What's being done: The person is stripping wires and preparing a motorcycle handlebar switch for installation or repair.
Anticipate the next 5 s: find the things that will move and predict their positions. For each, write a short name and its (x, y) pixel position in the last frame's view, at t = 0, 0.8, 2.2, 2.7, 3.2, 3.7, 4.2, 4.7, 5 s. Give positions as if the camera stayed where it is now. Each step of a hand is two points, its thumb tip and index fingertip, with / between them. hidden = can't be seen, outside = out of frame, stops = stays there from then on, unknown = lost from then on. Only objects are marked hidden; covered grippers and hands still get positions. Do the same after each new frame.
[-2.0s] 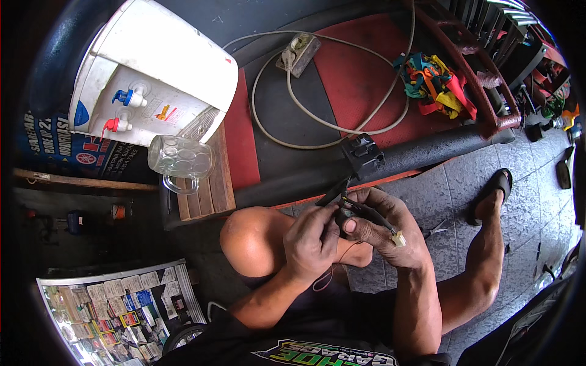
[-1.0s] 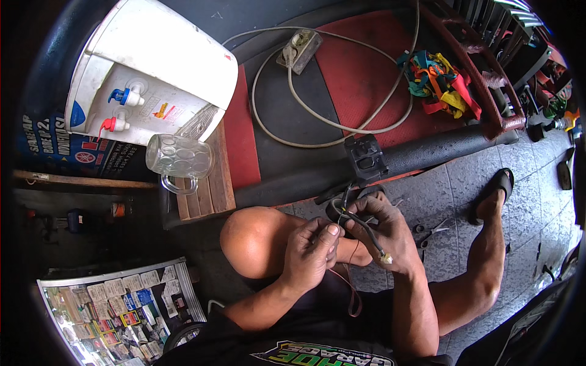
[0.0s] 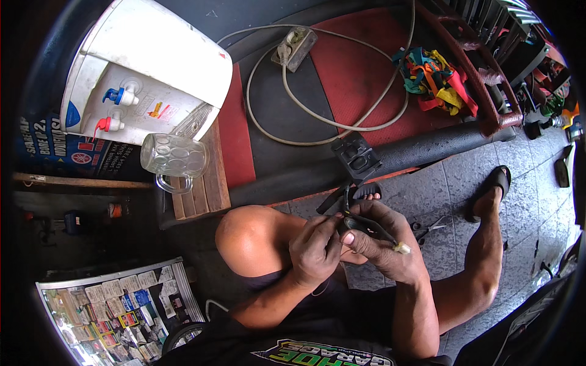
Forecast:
black electrical tape roll: (347, 226) hidden (359, 223) (426, 190) (391, 113) stops
left hand: (337, 227)/(337, 216) (345, 225)/(341, 224) (344, 220)/(339, 217) (339, 219)/(335, 216) (341, 226)/(351, 224) (338, 219)/(352, 207) (350, 215)/(377, 210) (352, 212)/(374, 208) (355, 209)/(369, 204)
right hand: (345, 238)/(346, 216) (357, 233)/(363, 215) (352, 223)/(363, 202) (410, 194)/(429, 159) (401, 161)/(408, 148) (381, 234)/(378, 228) (392, 232)/(385, 220) (380, 236)/(376, 227) (361, 255)/(351, 251)

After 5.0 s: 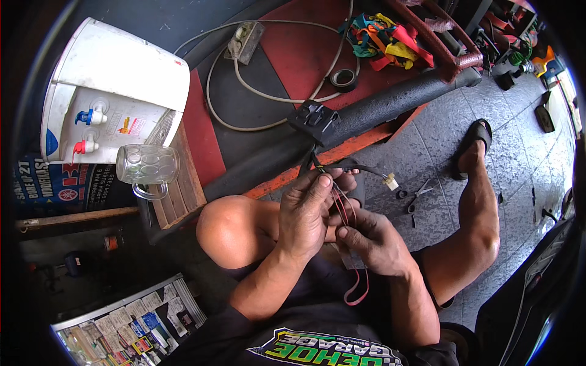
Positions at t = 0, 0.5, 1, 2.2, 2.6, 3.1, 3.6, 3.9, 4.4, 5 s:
left hand: (324, 178)/(338, 172) (329, 166)/(341, 163) (321, 174)/(344, 166) (343, 197)/(345, 179) (336, 194)/(348, 182) (342, 191)/(356, 181) (342, 183)/(353, 177) (345, 183)/(353, 177) (346, 180)/(353, 173) (343, 169)/(349, 167)
right hand: (342, 226)/(332, 225) (365, 271)/(350, 278) (371, 268)/(353, 278) (377, 268)/(356, 283) (377, 267)/(356, 282) (380, 261)/(356, 272) (383, 266)/(368, 265) (369, 256)/(384, 228) (364, 257)/(369, 254) (380, 299)/(382, 298)

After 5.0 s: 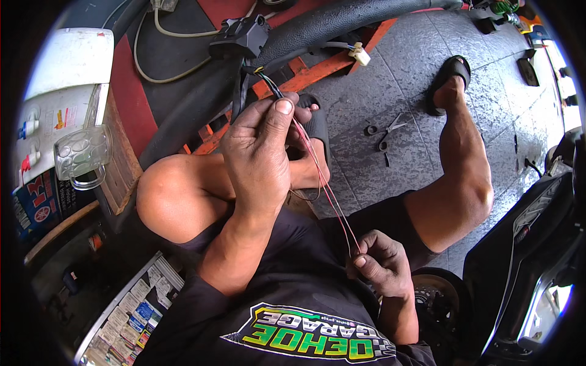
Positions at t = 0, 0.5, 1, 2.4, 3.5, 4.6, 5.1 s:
black-handled scissors: (385, 133) (385, 133) (385, 133) (400, 121) hidden (352, 264) (354, 245)
left hand: (285, 101)/(295, 98) (280, 118)/(291, 109) (353, 253)/(362, 241) (355, 197)/(355, 191) (357, 197)/(357, 193) (367, 209)/(366, 205) (363, 223)/(367, 216)
right hand: (356, 259)/(359, 256) (364, 252)/(366, 254) (359, 256)/(363, 256) (411, 121)/(460, 96) (435, 210)/(435, 200) (344, 301)/(337, 289) (348, 280)/(344, 265)

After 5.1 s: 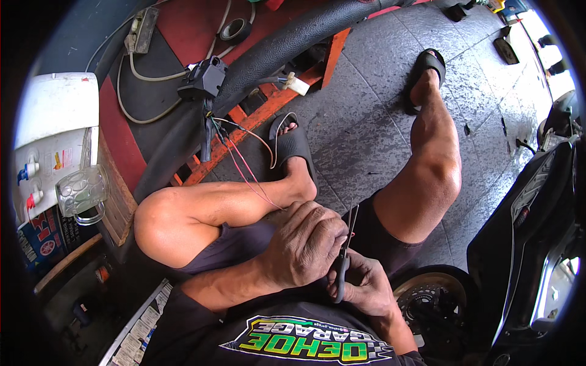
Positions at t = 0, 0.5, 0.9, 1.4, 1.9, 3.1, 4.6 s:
black handlebar switch with wires: (203, 81) (203, 81) (203, 80) (203, 81) (201, 80) (200, 81) (188, 81)
black-handled scissors: (344, 254) (343, 254) (339, 247) (340, 240) (339, 243) (331, 235) (320, 220)
left hand: (340, 234)/(341, 227) (332, 224)/(331, 216) (330, 227)/(329, 199) (327, 230)/(322, 229) (328, 234)/(322, 235) (315, 231)/(313, 229) (299, 242)/(296, 237)
right hand: (332, 289)/(330, 276) (327, 288)/(333, 284) (329, 280)/(347, 269) (335, 274)/(353, 254) (333, 271)/(350, 257) (330, 267)/(351, 246) (328, 238)/(343, 210)

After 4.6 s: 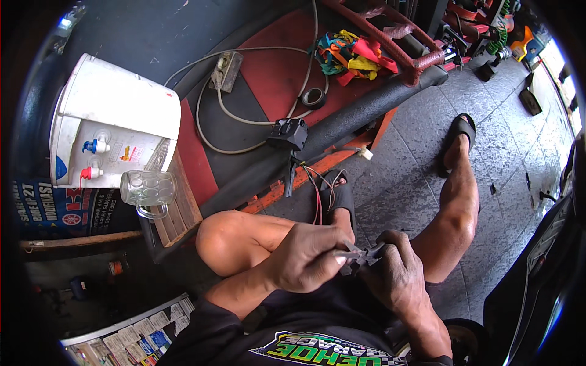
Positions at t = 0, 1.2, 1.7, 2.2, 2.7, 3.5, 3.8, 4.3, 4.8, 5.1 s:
black-handled scissors: (361, 255) (358, 264) (359, 263) (357, 263) (353, 269) (353, 261) (398, 252) (333, 288) (349, 274) (356, 268)
left hand: (350, 261)/(346, 259) (353, 254)/(347, 256) (348, 257)/(350, 254) (355, 267)/(338, 263) (350, 255)/(344, 256) (353, 267)/(337, 266) (340, 255)/(337, 251) (324, 242)/(326, 222) (338, 246)/(335, 231) (348, 239)/(346, 237)
right hand: (364, 270)/(380, 248) (358, 298)/(377, 279) (363, 293)/(383, 278) (354, 293)/(375, 282) (354, 299)/(375, 280) (354, 296)/(376, 284) (362, 281)/(370, 262) (324, 319)/(329, 308) (337, 301)/(342, 298) (343, 292)/(356, 289)

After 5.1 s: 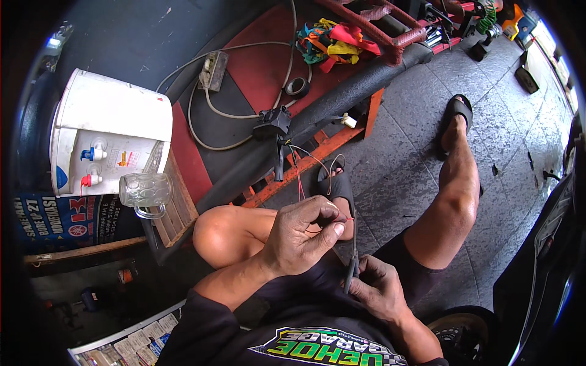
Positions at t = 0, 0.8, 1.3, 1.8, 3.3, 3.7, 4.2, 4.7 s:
black-handled scissors: (353, 256) (350, 248) (346, 248) (352, 243) (350, 258) (351, 250) stops
left hand: (339, 225)/(337, 223) (338, 234)/(338, 234) (335, 233)/(333, 235) (347, 240)/(338, 236) (327, 229)/(330, 232) (323, 214)/(333, 229) (328, 224)/(331, 216) (333, 234)/(334, 229)
right hand: (341, 282)/(355, 278) (343, 277)/(364, 266) (343, 274)/(366, 266) (353, 270)/(373, 263) (348, 287)/(362, 274) (348, 279)/(369, 271) (347, 276)/(371, 269) (353, 269)/(372, 259)

